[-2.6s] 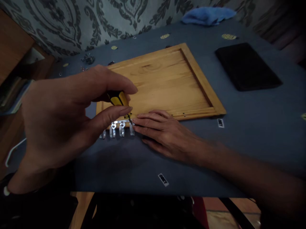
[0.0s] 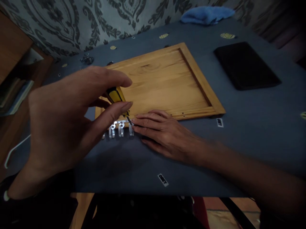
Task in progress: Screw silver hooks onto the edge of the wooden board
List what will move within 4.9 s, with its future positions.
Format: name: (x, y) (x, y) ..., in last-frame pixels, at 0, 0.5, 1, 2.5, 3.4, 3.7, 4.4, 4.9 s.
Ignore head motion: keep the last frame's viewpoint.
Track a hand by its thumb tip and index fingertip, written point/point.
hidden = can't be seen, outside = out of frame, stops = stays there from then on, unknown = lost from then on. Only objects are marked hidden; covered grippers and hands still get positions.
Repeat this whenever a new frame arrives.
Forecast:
yellow and black screwdriver: (120, 104) (120, 104) (120, 104) (119, 102) (107, 95) (115, 100) (136, 109) (138, 116)
right hand: (141, 139)/(131, 130) (141, 139)/(131, 131) (141, 139)/(131, 131) (141, 138)/(130, 131) (150, 123)/(135, 116) (150, 116)/(139, 109) (147, 124)/(140, 121) (150, 119)/(141, 120)

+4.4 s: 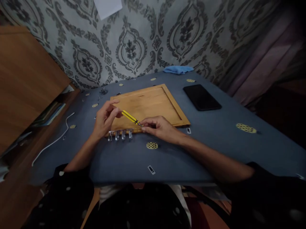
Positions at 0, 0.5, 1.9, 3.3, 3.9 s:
yellow and black screwdriver: (134, 120) (136, 126) (132, 113) stops
left hand: (118, 109)/(119, 103) (107, 111)/(109, 111) (102, 93)/(99, 91) (103, 94)/(102, 93) unknown
right hand: (141, 129)/(137, 128) (143, 128)/(138, 129) (142, 115)/(135, 116) (142, 114)/(135, 114) (141, 113)/(134, 113)

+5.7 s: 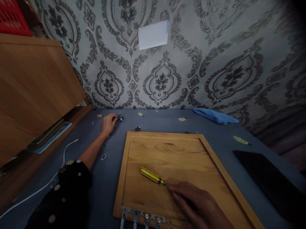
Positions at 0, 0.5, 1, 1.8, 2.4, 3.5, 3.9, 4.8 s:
silver metal hook: hidden hidden hidden hidden hidden (118, 119) (118, 121) (114, 134)
silver metal hook: hidden hidden (116, 123) (119, 125) (122, 126) stops

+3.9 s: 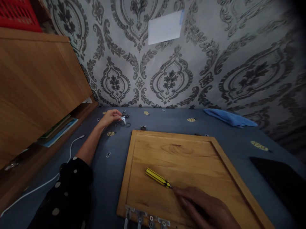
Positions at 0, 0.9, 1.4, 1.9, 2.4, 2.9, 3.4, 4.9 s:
yellow and black screwdriver: (166, 183) hidden hidden hidden (166, 184) (164, 183) (163, 185) (167, 191)
silver metal hook: (123, 119) (119, 132) (119, 132) (119, 132) (119, 132) (119, 131) (121, 144) outside
silver metal hook: (128, 125) (126, 126) (128, 119) stops
left hand: (122, 116)/(123, 114) (123, 126)/(123, 126) (127, 123)/(127, 119) (126, 122)/(125, 119) (120, 121)/(119, 120) (121, 130)/(118, 129) (125, 141)/(122, 144) outside/(168, 221)

